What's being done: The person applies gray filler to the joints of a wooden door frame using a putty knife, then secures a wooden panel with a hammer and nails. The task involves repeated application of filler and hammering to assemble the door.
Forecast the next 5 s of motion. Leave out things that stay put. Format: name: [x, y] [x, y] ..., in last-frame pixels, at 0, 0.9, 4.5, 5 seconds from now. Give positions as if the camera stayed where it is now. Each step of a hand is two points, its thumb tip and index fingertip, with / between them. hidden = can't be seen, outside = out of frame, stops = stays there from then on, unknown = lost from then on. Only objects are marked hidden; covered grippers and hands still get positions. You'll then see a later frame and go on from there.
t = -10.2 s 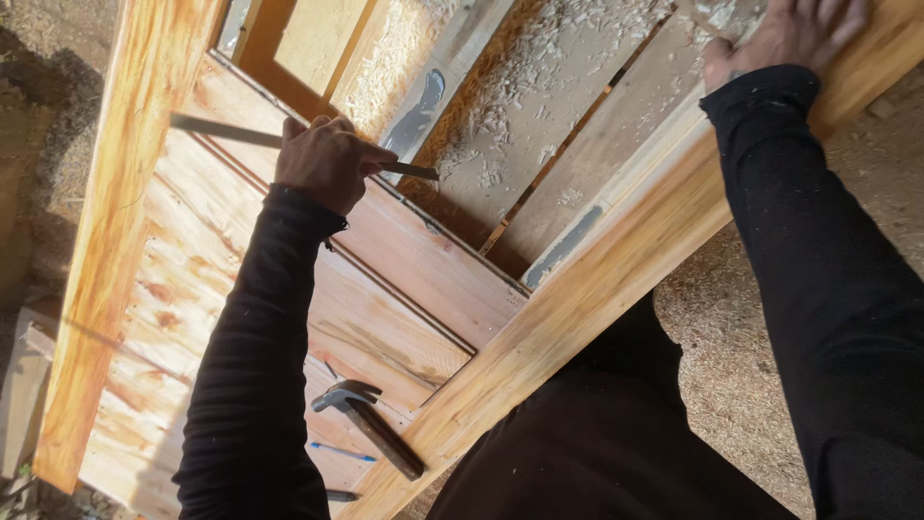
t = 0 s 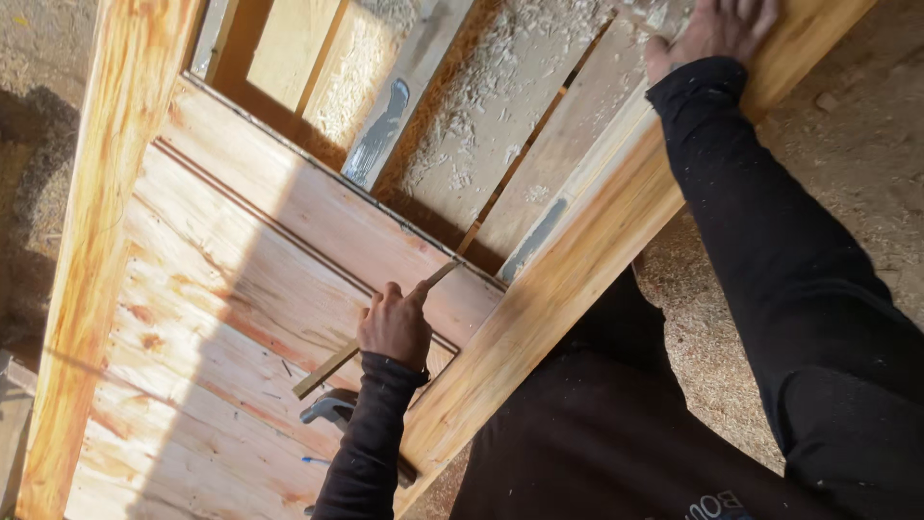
thin wooden spreader stick: [378, 329] outside [451, 299] [435, 287]
left hand: [413, 297]/[434, 270] outside [468, 300]/[472, 256] [463, 292]/[467, 251]
right hand: [650, 35]/outside [629, 83]/outside unknown

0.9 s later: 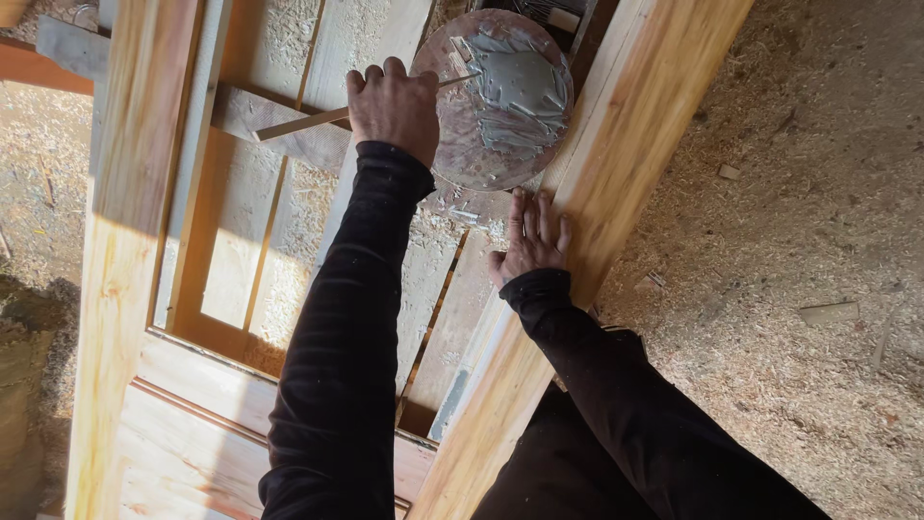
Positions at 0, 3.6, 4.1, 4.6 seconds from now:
thin wooden spreader stick: [364, 108] [396, 445] [380, 440] [379, 450]
left hand: [417, 90]/[420, 96] [413, 441]/[408, 405] [405, 438]/[401, 403] [400, 424]/[393, 402]

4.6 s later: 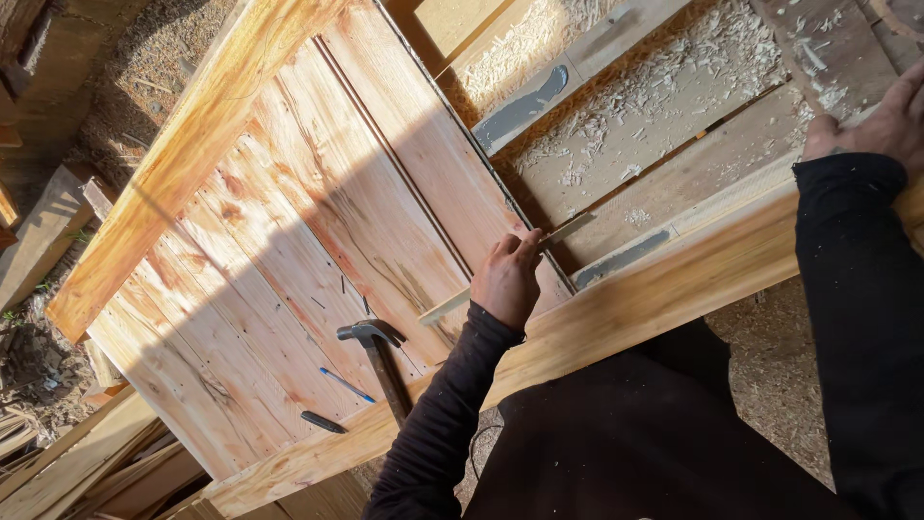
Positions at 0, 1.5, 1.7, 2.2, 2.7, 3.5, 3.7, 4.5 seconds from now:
thin wooden spreader stick: [505, 270] outside stops
wooden plank with dark grain streak: [368, 195] [356, 238] [363, 248] [406, 236] [460, 204] [456, 169] [454, 171] [503, 186]
left hand: [540, 259]/[551, 235] [406, 349]/[383, 354] [397, 364]/[403, 360] [482, 395]/[444, 369] [535, 357]/[495, 332] [527, 339]/[491, 314] [522, 338]/[488, 317] [399, 383]/[381, 391]
right hand: [840, 133]/outside [461, 309]/[474, 299] [464, 294]/[479, 291] [494, 251]/[526, 249] [542, 222]/[578, 235] [550, 207]/[579, 216] [546, 213]/[577, 217] [604, 266]/[611, 254]

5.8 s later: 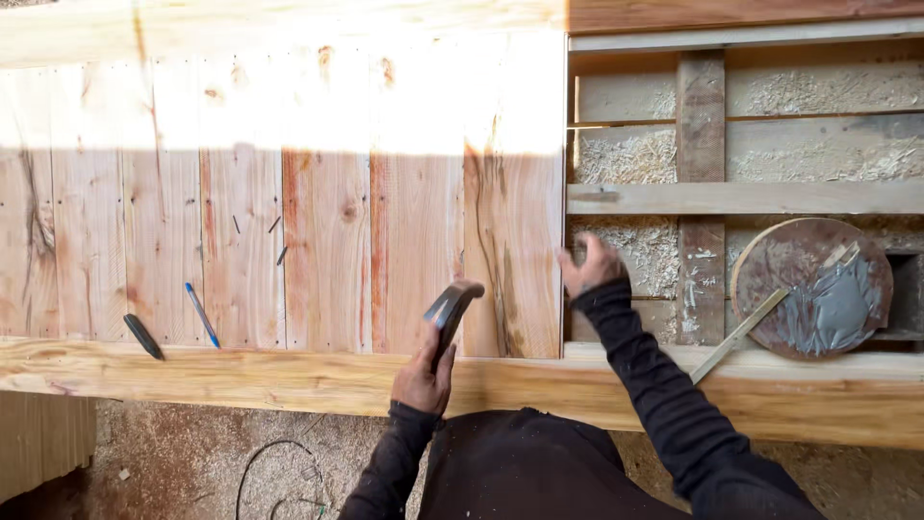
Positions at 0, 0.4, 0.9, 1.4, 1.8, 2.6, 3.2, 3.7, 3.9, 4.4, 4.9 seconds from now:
wooden plank with dark grain streak: [514, 195] [532, 204] [525, 188] [535, 172] [541, 223] stops
claw hammer: [442, 329] [503, 133] [489, 103] [409, 322] [310, 386] [420, 340] [474, 332] [485, 303] [475, 323] [489, 304] [440, 359]
small metal nail: [274, 224] [274, 224] [274, 224] [274, 224] [282, 215] [498, 343] [495, 337] hidden hidden hidden hidden
left hand: [453, 349]/[436, 316] [503, 144]/[501, 100] [500, 110]/[494, 69] [403, 309]/[390, 309] [280, 401]/[275, 407] [395, 379]/[398, 338] [463, 380]/[483, 326] [482, 368]/[485, 322] [468, 377]/[484, 324] [480, 378]/[488, 341] [446, 384]/[461, 342]
right hand: [560, 250]/[583, 239] [543, 109]/[563, 121] [540, 92]/[562, 100] [530, 100]/[554, 85] [295, 221]/[288, 212] [498, 343]/[499, 343] [493, 332]/[499, 334] [509, 340]/[510, 330] [516, 342]/[518, 333] [513, 345]/[512, 333] [509, 344]/[509, 331]

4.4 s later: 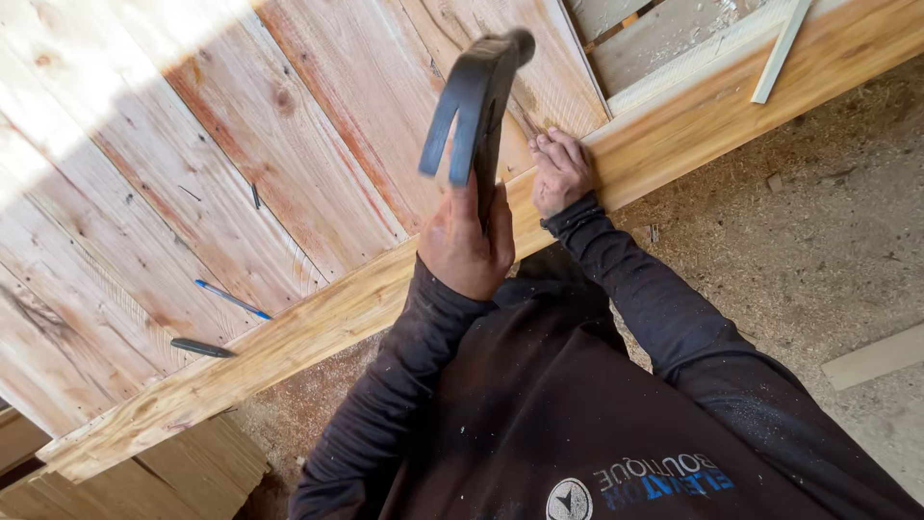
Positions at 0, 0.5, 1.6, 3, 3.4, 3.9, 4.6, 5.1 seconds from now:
claw hammer: [482, 137] [490, 235] [348, 364] outside outside outside outside outside
small metal nail: [256, 195] [256, 195] [272, 239] outside hidden hidden hidden hidden
left hand: [495, 214]/[459, 162] [491, 251]/[476, 198] [358, 373]/[340, 359] outside outside outside outside outside
right hand: [544, 164]/[535, 151] [538, 165]/[529, 152] [287, 222]/[286, 218] outside outside outside outside outside

